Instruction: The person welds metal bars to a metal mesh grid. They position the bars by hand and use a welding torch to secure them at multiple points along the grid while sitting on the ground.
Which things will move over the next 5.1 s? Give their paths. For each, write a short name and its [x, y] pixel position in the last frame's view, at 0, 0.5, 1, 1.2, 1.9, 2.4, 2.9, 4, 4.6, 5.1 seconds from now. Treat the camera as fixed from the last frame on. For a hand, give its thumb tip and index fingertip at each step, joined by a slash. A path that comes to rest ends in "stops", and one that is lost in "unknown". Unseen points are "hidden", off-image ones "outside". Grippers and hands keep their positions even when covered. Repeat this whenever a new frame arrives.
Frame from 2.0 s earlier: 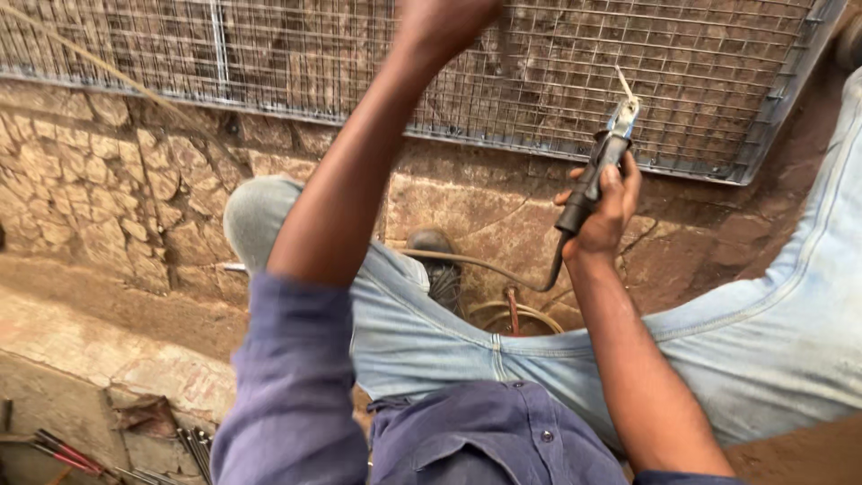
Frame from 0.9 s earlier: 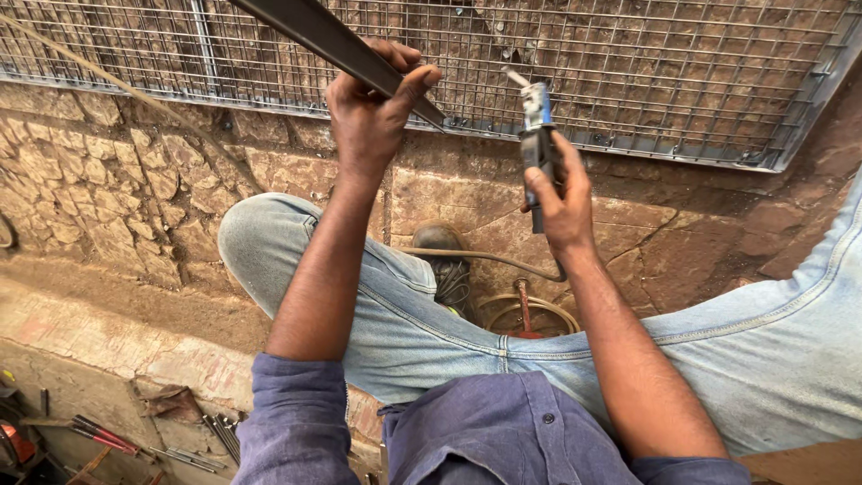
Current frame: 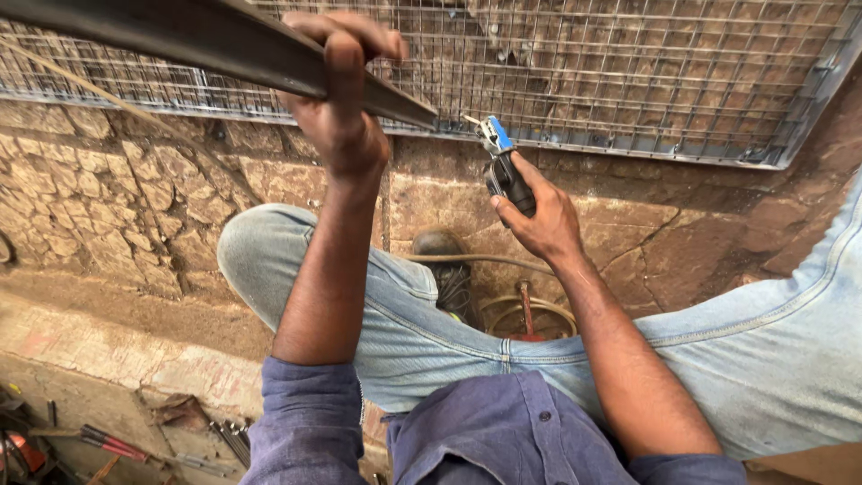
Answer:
long rusty angle iron bar: [236, 47] [200, 122] [207, 166] [209, 168] [206, 170] [244, 35] [267, 39] [213, 133] [208, 120] [276, 20]
black and blue welding electrode holder: [508, 168] [501, 172] [506, 173] [519, 165] [532, 153] [541, 167] [496, 203] [555, 170] stops
left hand: [350, 60]/[345, 43] [336, 113]/[355, 101] [382, 112]/[384, 132] [369, 116]/[374, 132] [351, 136]/[369, 137] [407, 58]/[414, 87] [422, 63]/[428, 93] [429, 91]/[414, 113] [388, 125]/[367, 136] [365, 75]/[376, 44]
right hand: [498, 201]/[520, 154] [490, 205]/[510, 159] [494, 201]/[516, 156] [506, 192]/[530, 147] [523, 180]/[545, 139] [531, 193]/[550, 150] [487, 243]/[506, 183] [549, 198]/[571, 148] [559, 189]/[576, 140] [560, 187]/[573, 141]

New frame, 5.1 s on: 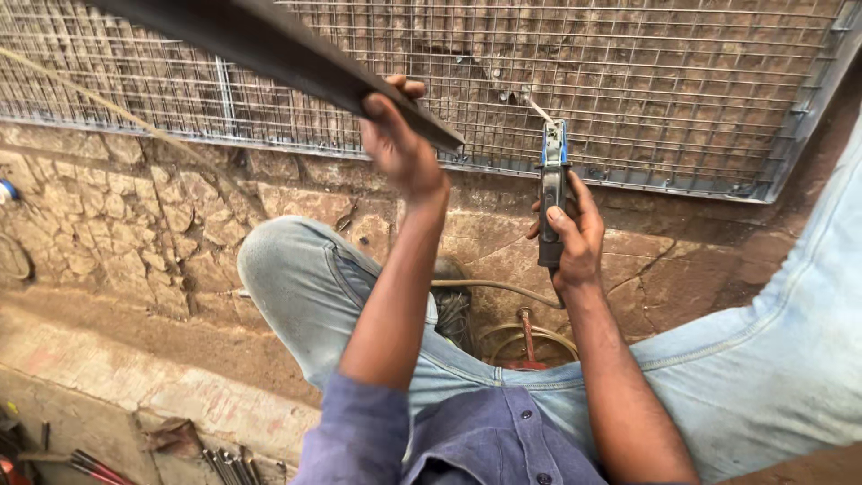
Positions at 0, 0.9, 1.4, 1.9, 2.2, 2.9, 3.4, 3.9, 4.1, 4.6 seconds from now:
long rusty angle iron bar: [296, 61] [222, 99] [227, 102] [228, 130] [240, 187] [258, 253] [256, 258] stops
black and blue welding electrode holder: [552, 193] [547, 195] [543, 193] [529, 163] [516, 168] [500, 176] stops
left hand: [372, 107]/[383, 81] [294, 134]/[360, 139] [313, 141]/[385, 148] [375, 108]/[357, 123] [380, 128]/[361, 144] [386, 146]/[358, 162] [399, 149]/[369, 165] [399, 151]/[369, 165] [397, 153]/[365, 166] [394, 153]/[360, 163]
right hand: [553, 211]/[567, 169] [552, 208]/[557, 169] [547, 208]/[552, 171] [522, 195]/[541, 146] [509, 204]/[518, 146] [495, 212]/[497, 160] [496, 213]/[499, 164] [496, 205]/[499, 159] stops

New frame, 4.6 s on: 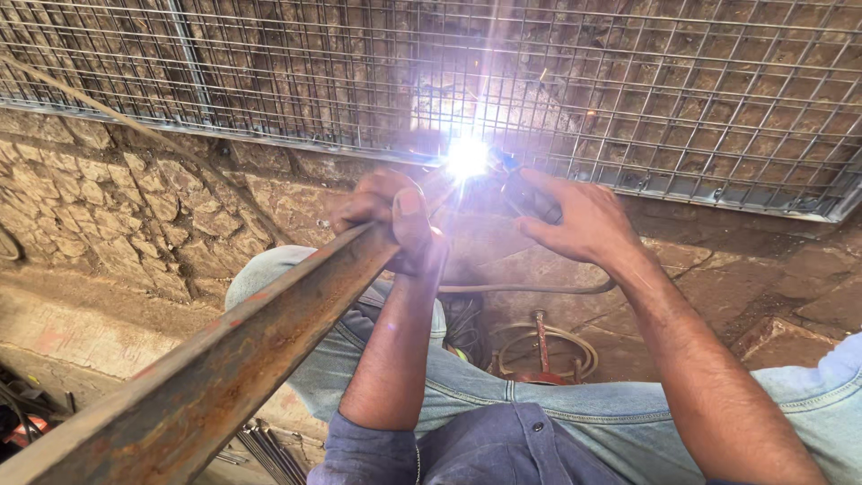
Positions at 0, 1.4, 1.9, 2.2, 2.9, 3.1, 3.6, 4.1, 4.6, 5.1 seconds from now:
long rusty angle iron bar: [263, 331] [234, 107] [256, 62] [272, 75] [374, 58] [339, 71] [301, 233] [330, 321] [340, 325] [340, 319]
black and blue welding electrode holder: [527, 191] [669, 215] [666, 227] [661, 227] [648, 223] [635, 222] [585, 211] [554, 211] [568, 188] [575, 192]
left hand: [406, 191]/[367, 201] [373, 94]/[348, 97] [363, 57]/[341, 86] [378, 71]/[350, 93] [517, 102]/[479, 120] [514, 111]/[482, 133] [502, 161]/[479, 183] [509, 202]/[477, 222] [522, 204]/[490, 224] [510, 201]/[480, 217]
right hand: [522, 227]/[526, 166] [670, 228]/[681, 187] [664, 243]/[680, 202] [663, 241]/[676, 200] [650, 239]/[661, 200] [634, 240]/[648, 199] [569, 244]/[599, 198] [536, 245]/[569, 200] [556, 213]/[570, 186] [561, 215]/[571, 178]

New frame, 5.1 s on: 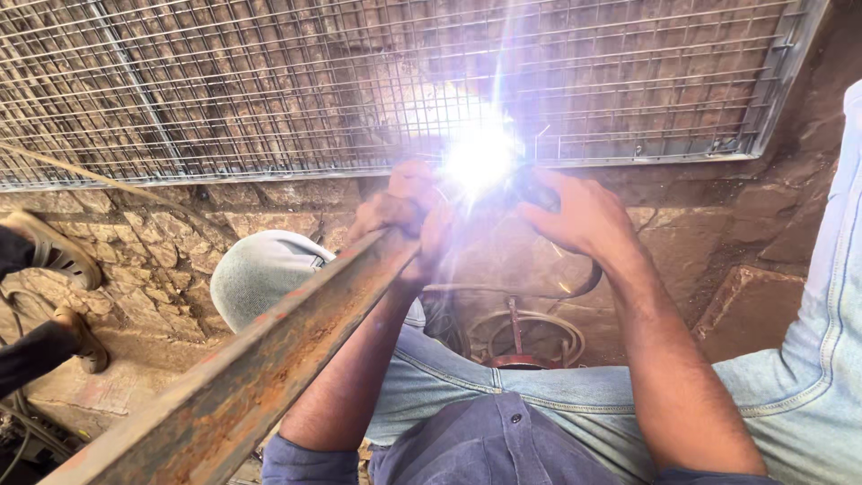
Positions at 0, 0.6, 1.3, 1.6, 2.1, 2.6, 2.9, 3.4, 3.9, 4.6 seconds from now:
long rusty angle iron bar: [283, 344] [273, 349] [283, 338] [282, 337] [256, 316] [234, 150] [232, 101] [343, 103] [372, 135] [519, 126]
black and blue welding electrode holder: [531, 185] [529, 176] [534, 190] [531, 191] [548, 176] [592, 210] [604, 217] [613, 225] [607, 262] [675, 289]
left hand: [440, 208]/[411, 227] [440, 206]/[413, 224] [441, 204]/[412, 223] [440, 200]/[412, 219] [438, 189]/[412, 213] [434, 135]/[405, 156] [437, 127]/[391, 109] [437, 148]/[398, 112] [395, 158]/[333, 107] [482, 64]/[484, 65]
right hand: [519, 209]/[527, 170] [524, 210]/[541, 169] [526, 219]/[545, 173] [524, 221]/[543, 176] [542, 207]/[561, 161] [584, 232]/[611, 186] [594, 239]/[624, 193] [601, 238]/[625, 200] [601, 269]/[625, 226] [724, 302]/[695, 256]

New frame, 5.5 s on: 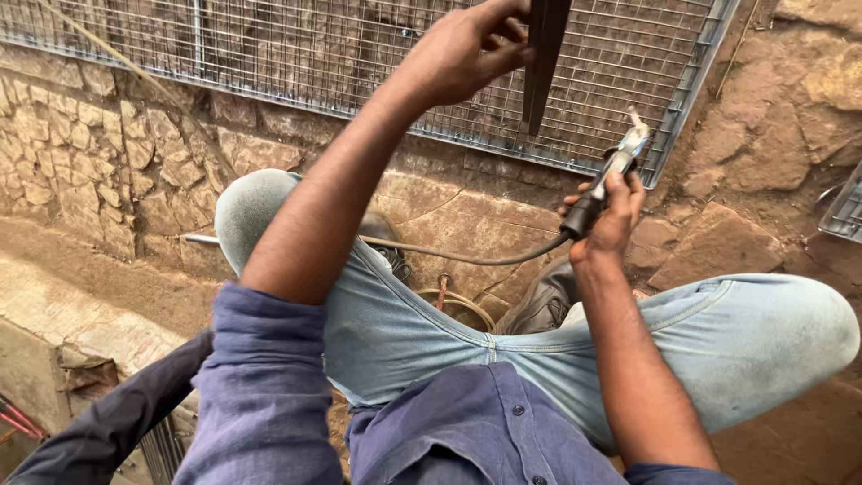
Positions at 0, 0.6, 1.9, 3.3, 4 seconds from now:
long rusty angle iron bar: [544, 57] [577, 44] [527, 42] [479, 48] [427, 27]
black and blue welding electrode holder: [606, 182] [639, 187] [558, 205] [558, 199] [587, 167]
left hand: [533, 46]/[531, 16] [592, 96]/[569, 11] [568, 49]/[549, 12] [515, 71]/[491, 40] [526, 78]/[500, 63]
right hand: [617, 171]/[626, 164] [650, 183]/[650, 174] [552, 205]/[570, 191] [555, 201]/[569, 189] [575, 175]/[598, 154]

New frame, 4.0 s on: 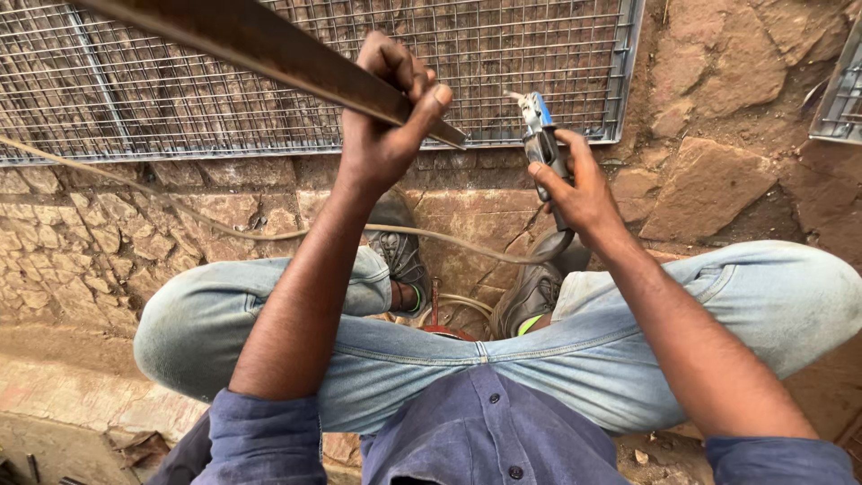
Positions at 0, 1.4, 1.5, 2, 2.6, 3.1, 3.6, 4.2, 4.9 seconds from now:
long rusty angle iron bar: [310, 70] [341, 47] [326, 40] [308, 38] [366, 29] [311, 20] [301, 8] [274, 33] [272, 131]
black and blue welding electrode holder: [545, 151] [533, 162] [531, 160] [527, 165] [522, 168] [521, 165] [518, 165] [534, 149] [502, 175]
left hand: [443, 94]/[407, 87] [430, 58]/[416, 85] [427, 59]/[414, 87] [427, 55]/[413, 89] [433, 28]/[422, 62] [432, 45]/[420, 73] [433, 45]/[437, 70] [447, 119]/[421, 79] [408, 64]/[364, 87]
right hand: [533, 166]/[554, 132] [519, 177]/[542, 147] [519, 177]/[541, 145] [515, 183]/[539, 149] [512, 187]/[535, 151] [511, 190]/[534, 150] [509, 192]/[527, 153] [522, 179]/[539, 145] [494, 203]/[507, 166]

